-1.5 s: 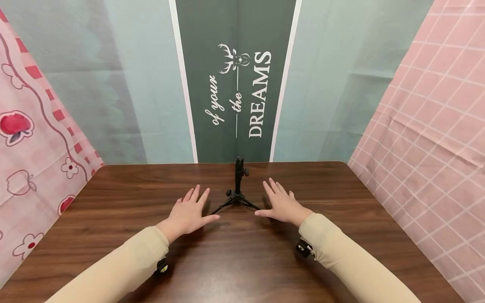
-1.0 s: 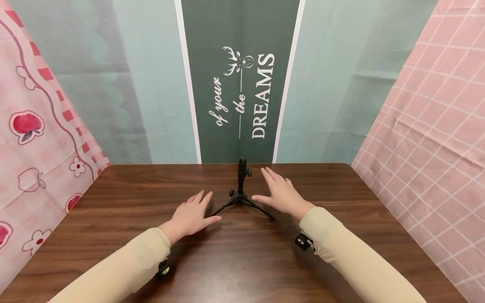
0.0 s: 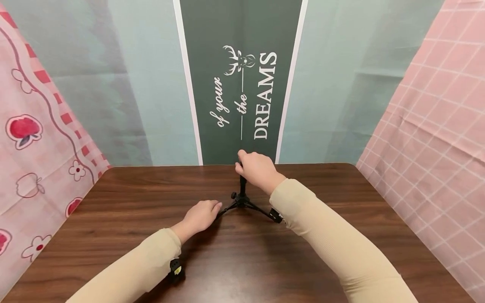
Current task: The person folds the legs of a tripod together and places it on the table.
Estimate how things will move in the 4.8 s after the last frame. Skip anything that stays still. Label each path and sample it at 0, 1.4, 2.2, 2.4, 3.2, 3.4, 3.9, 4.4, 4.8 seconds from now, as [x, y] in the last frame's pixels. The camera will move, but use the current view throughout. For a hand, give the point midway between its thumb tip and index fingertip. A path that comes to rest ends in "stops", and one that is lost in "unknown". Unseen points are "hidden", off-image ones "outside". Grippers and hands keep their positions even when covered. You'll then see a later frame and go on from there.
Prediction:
left hand: [225, 207] [231, 214] stops

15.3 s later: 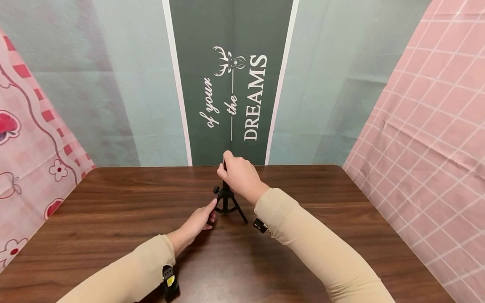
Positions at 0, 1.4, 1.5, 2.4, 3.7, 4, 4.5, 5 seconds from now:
left hand: [220, 211] [219, 208] [218, 208] [220, 208] [226, 212] [225, 217] stops
right hand: [229, 167] [230, 169] [230, 169] [231, 170] [240, 193] [242, 213] [238, 211] [245, 194]

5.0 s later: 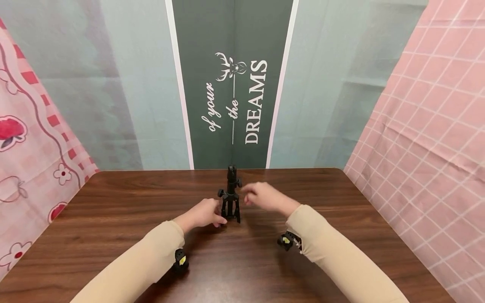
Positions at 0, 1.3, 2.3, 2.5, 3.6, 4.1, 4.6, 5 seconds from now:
black mini tripod: [231, 195] [230, 190] stops
left hand: [228, 221] [224, 214] [221, 210] [220, 210] [214, 204] [213, 200] [211, 198] [210, 196]
right hand: [247, 195] [238, 165] [240, 164] [242, 164] [254, 165] [260, 170] [261, 174] [261, 177]

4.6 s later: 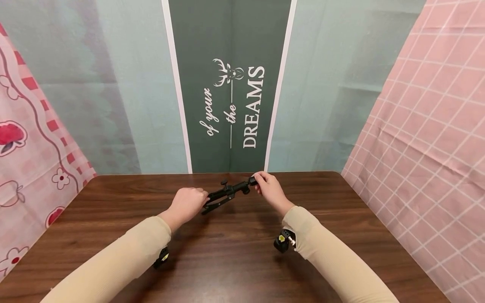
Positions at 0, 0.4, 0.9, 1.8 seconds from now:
black mini tripod: [230, 191] [229, 192] [228, 194] [227, 202]
right hand: [258, 178] [259, 181] [259, 187] [260, 200]

